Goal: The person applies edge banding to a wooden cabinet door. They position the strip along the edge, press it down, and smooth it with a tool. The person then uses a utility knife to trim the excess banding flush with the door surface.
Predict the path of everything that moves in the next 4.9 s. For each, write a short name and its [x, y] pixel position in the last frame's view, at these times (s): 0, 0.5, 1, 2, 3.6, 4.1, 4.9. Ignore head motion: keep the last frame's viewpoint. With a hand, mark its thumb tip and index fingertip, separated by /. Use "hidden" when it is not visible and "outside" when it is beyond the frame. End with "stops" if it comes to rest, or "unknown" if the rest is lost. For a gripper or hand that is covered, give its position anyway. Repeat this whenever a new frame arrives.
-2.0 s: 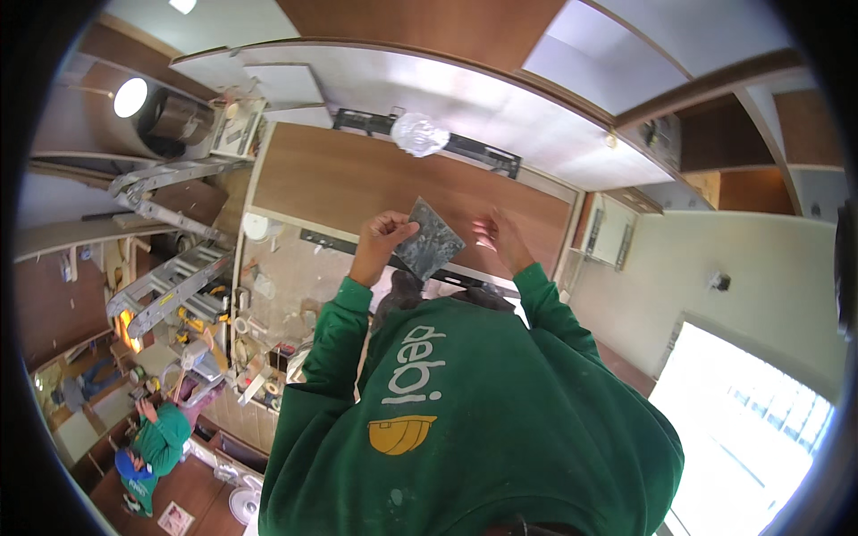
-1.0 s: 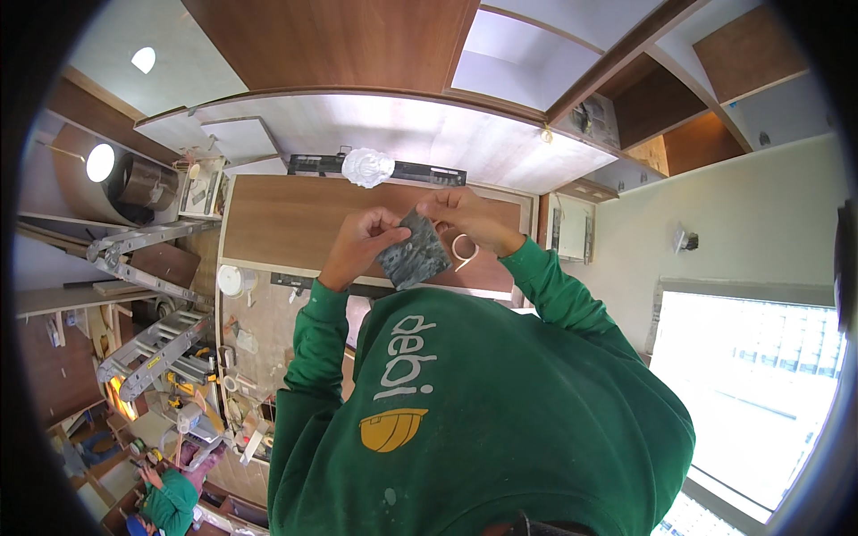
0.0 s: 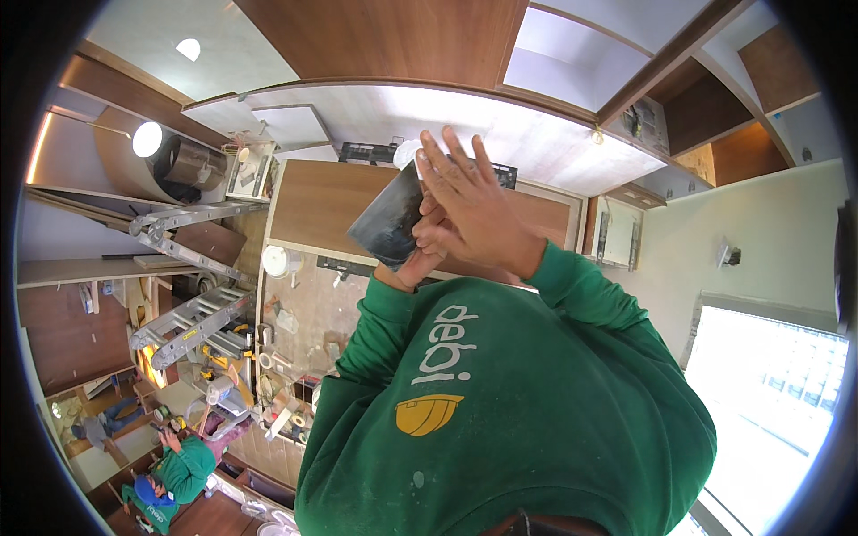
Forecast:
gray metal scraper blade: [389, 220] [420, 237] [464, 230] [424, 204] [413, 262] [431, 246] [431, 246]
roll of beige masking tape: [511, 245] [511, 245] [511, 245] [511, 245] [511, 245] [558, 242] [567, 252]
crumpled white cloth: [408, 153] [408, 153] [408, 153] [408, 153] [408, 153] [424, 158] [455, 161]
left hand: [412, 199]/[420, 207] [430, 203]/[442, 213] [437, 196]/[433, 218] [385, 182]/[381, 206] [391, 245]/[368, 236] [426, 185]/[422, 173] [477, 172]/[465, 160]
right hand: [421, 234]/[421, 159] [419, 278]/[419, 190] [484, 188]/[468, 194] [474, 256]/[473, 259] [537, 225]/[551, 209] [553, 229]/[556, 237] [560, 228]/[561, 232]

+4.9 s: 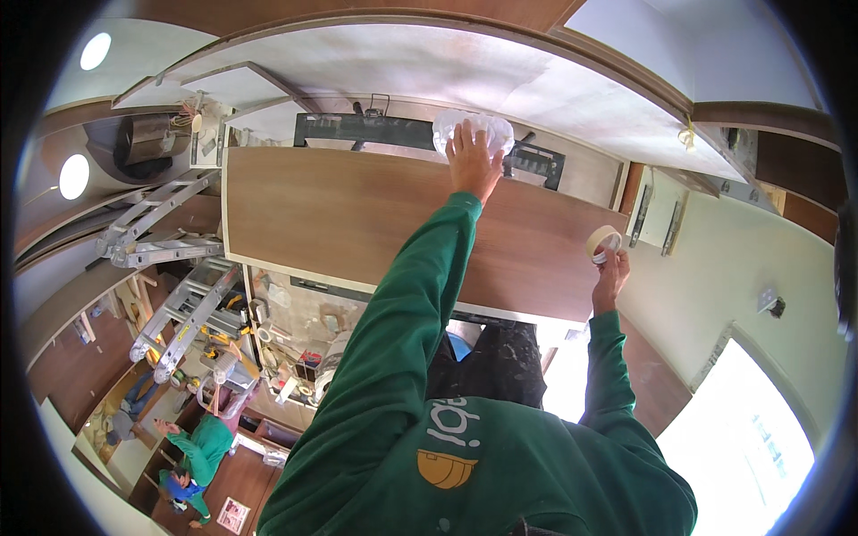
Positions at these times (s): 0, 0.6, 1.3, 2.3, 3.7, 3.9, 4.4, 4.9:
roll of beige masking tape: [603, 244] [588, 243] [608, 255] [379, 265] [425, 243] [428, 219] [422, 167] [435, 171]
left hand: [504, 152]/[486, 131] [444, 167]/[398, 151] [418, 188]/[385, 171] [392, 267]/[405, 258] [400, 246]/[416, 244] [386, 223]/[404, 221] [313, 192]/[309, 183] [262, 138]/[237, 144]
right hand: [609, 247]/[609, 253] [600, 244]/[602, 252] [624, 261]/[628, 270] [447, 296]/[451, 260] [539, 237]/[540, 218] [424, 244]/[425, 212] [351, 192]/[356, 180] [349, 186]/[355, 177]

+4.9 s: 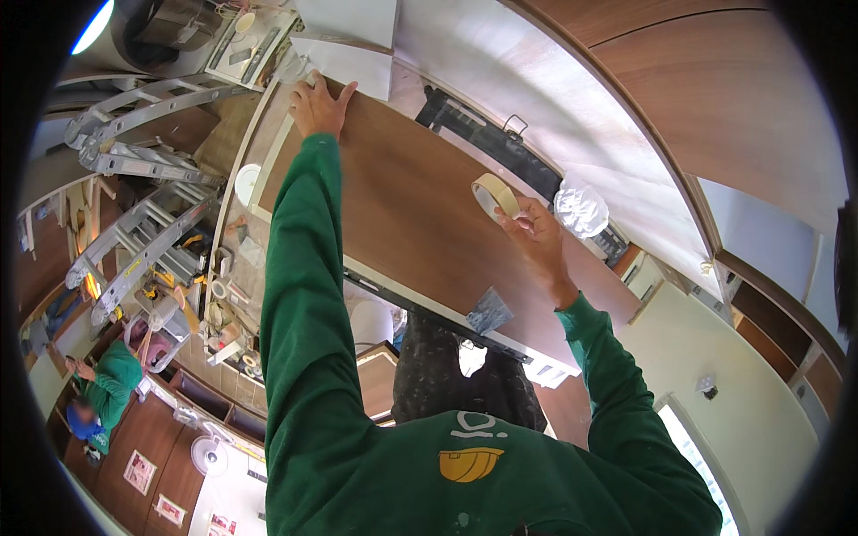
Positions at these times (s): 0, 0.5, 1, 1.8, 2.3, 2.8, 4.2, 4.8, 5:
roll of beige masking tape: [496, 197] [494, 180] [472, 176] hidden hidden hidden hidden hidden hidden
left hand: [356, 84]/[315, 74] [443, 165]/[441, 152] [452, 172]/[447, 170] [320, 89]/[316, 94] [317, 81]/[299, 80] stops
right hand: [504, 218]/[505, 207] [498, 205]/[504, 188] [465, 196]/[471, 172] [403, 141]/[394, 113] [388, 130]/[378, 108] [385, 131]/[378, 111] [382, 127]/[382, 123] [386, 130]/[379, 109] [385, 131]/[379, 110]

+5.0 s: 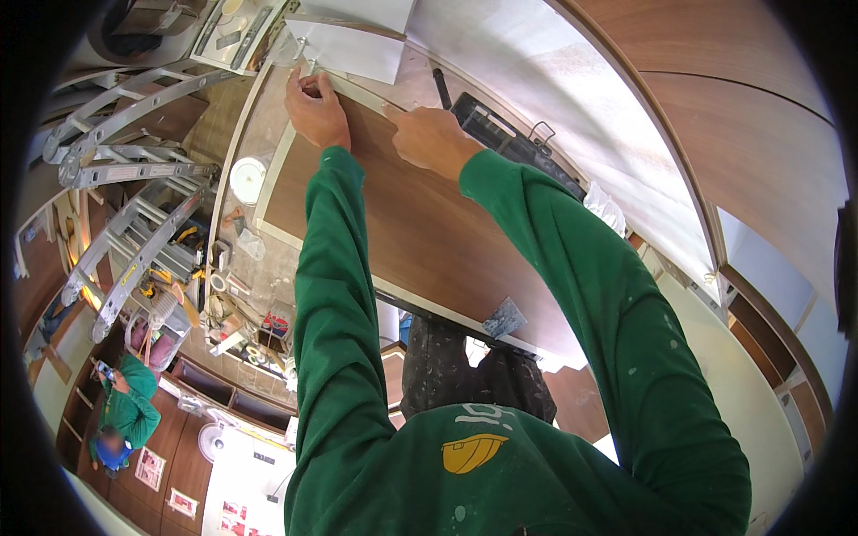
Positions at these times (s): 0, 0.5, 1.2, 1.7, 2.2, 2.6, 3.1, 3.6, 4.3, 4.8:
left hand: [327, 75]/[302, 69] [327, 75]/[303, 67] [375, 105]/[356, 79] [372, 105]/[336, 74] [385, 125]/[376, 90] [381, 123]/[374, 87] [392, 109]/[365, 86] [401, 113]/[367, 87] unknown
right hand: [404, 137]/[395, 111] [405, 134]/[394, 111] [402, 132]/[395, 116] [402, 132]/[396, 117] [399, 130]/[402, 111] [455, 168]/[444, 130] [483, 182]/[463, 153] [476, 178]/[465, 157] [474, 175]/[466, 160] [475, 176]/[469, 164]

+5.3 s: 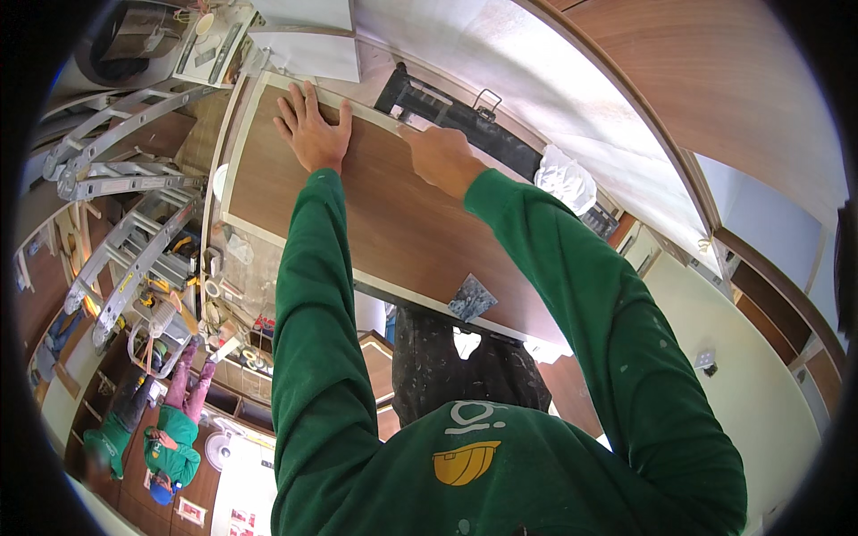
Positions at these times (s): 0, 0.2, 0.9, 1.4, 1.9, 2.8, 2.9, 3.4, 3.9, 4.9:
right hand: [420, 151]/[410, 135] [422, 151]/[405, 128] [415, 149]/[410, 137] [424, 158]/[416, 129] [497, 194]/[477, 164] [489, 192]/[472, 165] [489, 192]/[471, 166] [495, 199]/[480, 170] [491, 194]/[476, 168] [491, 195]/[476, 165]

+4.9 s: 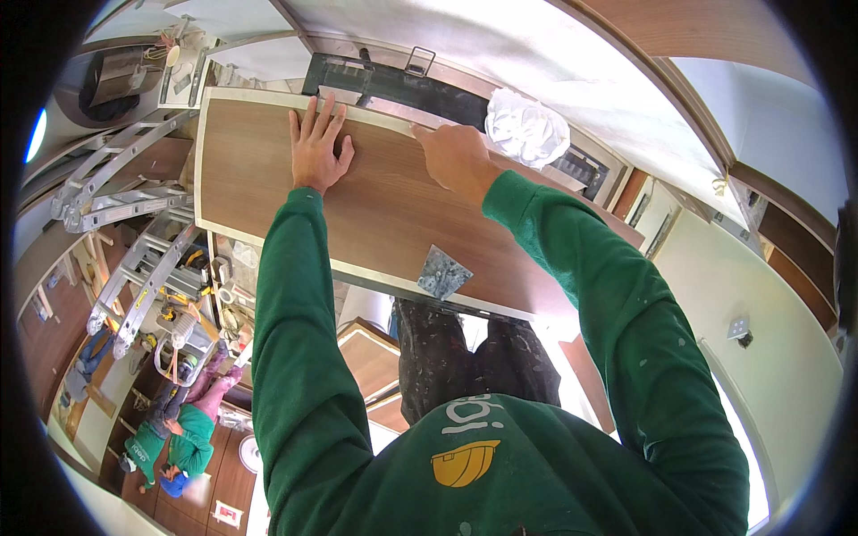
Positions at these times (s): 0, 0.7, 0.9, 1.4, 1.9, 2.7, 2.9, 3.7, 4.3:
left hand: [345, 137]/[345, 105] [347, 140]/[367, 110] [346, 138]/[367, 110] unknown
right hand: [438, 155]/[418, 127] [435, 151]/[419, 129] [434, 151]/[423, 132] [433, 149]/[422, 131] [432, 151]/[421, 129] [536, 202]/[517, 173] [538, 198]/[511, 165] [530, 194]/[509, 163] [527, 192]/[510, 163]

